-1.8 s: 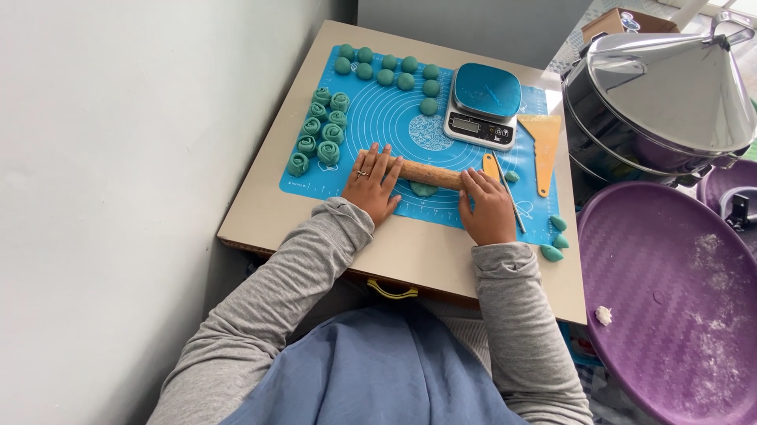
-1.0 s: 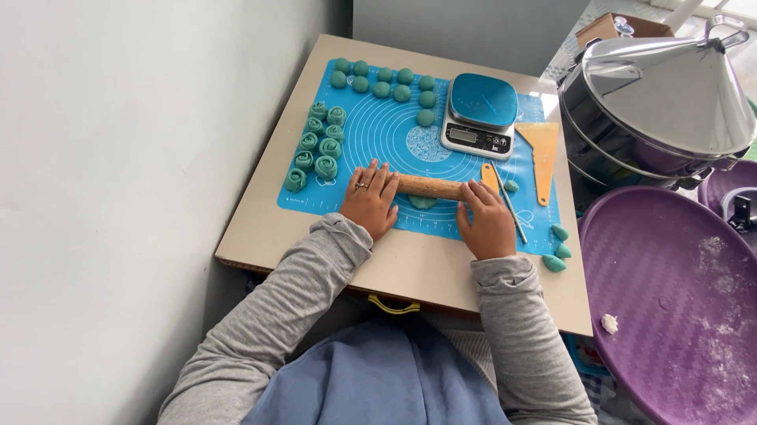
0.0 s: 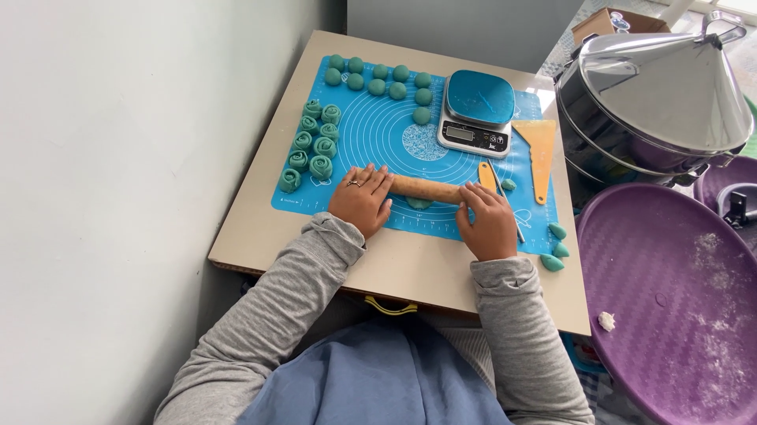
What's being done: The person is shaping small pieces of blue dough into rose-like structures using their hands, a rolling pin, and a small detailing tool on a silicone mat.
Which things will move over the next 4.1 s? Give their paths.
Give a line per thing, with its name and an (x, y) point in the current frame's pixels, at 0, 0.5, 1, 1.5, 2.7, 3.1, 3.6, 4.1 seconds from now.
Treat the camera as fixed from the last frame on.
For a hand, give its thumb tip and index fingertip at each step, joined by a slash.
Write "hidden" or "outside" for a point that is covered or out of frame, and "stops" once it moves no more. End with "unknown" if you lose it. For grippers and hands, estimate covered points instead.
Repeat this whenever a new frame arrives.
right hand: (461, 202)/(460, 188) (454, 206)/(459, 183) (465, 201)/(463, 195) (468, 198)/(467, 205) (454, 190)/(458, 186) (456, 202)/(457, 198) (455, 189)/(456, 181) (449, 192)/(453, 185)

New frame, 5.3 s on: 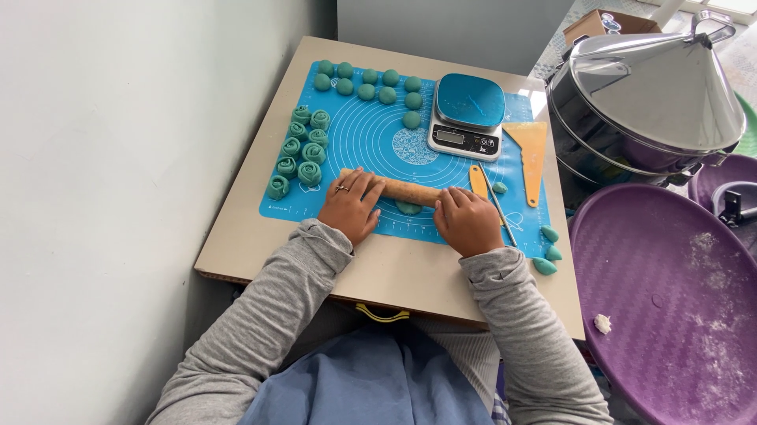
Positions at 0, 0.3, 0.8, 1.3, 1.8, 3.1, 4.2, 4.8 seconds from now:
left hand: (378, 209)/(385, 183) (378, 210)/(384, 181) (374, 213)/(385, 178) (376, 202)/(382, 186) (388, 203)/(385, 185) (389, 199)/(381, 186) (391, 203)/(388, 180) (394, 204)/(387, 185)

